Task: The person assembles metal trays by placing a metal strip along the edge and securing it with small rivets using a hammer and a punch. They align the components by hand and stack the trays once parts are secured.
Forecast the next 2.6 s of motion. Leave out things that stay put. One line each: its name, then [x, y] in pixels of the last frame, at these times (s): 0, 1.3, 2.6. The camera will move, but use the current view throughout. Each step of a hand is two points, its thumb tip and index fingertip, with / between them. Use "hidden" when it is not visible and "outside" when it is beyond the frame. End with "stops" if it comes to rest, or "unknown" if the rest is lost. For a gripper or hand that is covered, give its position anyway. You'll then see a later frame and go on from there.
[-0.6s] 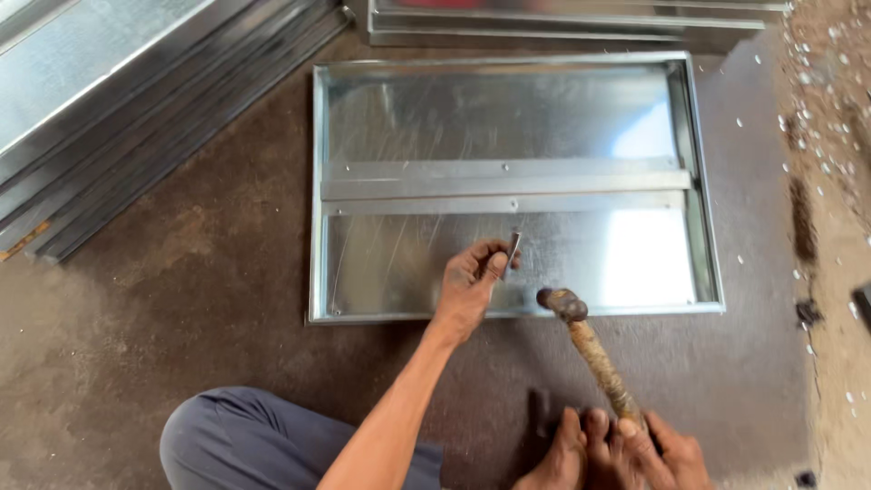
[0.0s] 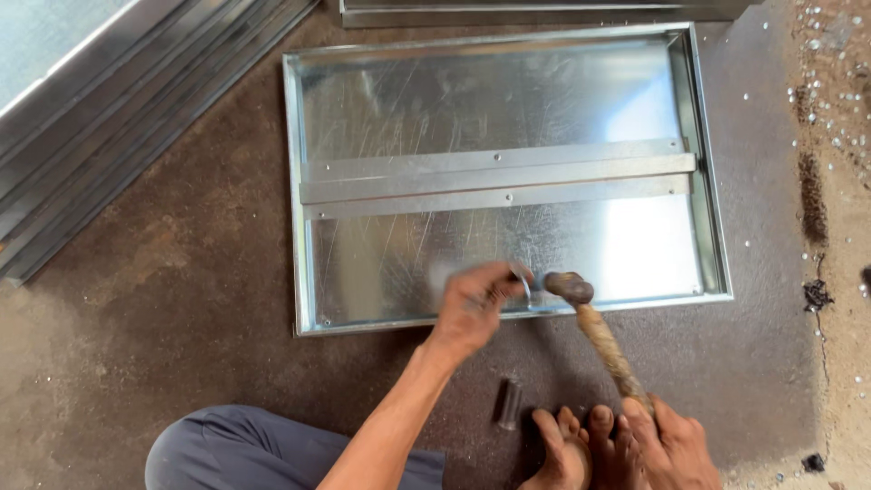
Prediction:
wooden-handled hammer: [602, 340] [653, 401] [653, 348]
thin silver metal punch: [525, 289] [507, 352] [507, 352]
thick dark cylindrical rivet setter: [509, 404] hidden [537, 294]
left hand: [516, 283]/[527, 270] [504, 405]/[533, 387] [516, 293]/[535, 272]
right hand: [630, 427]/[630, 403] [679, 468]/[686, 463] [688, 437]/[676, 427]

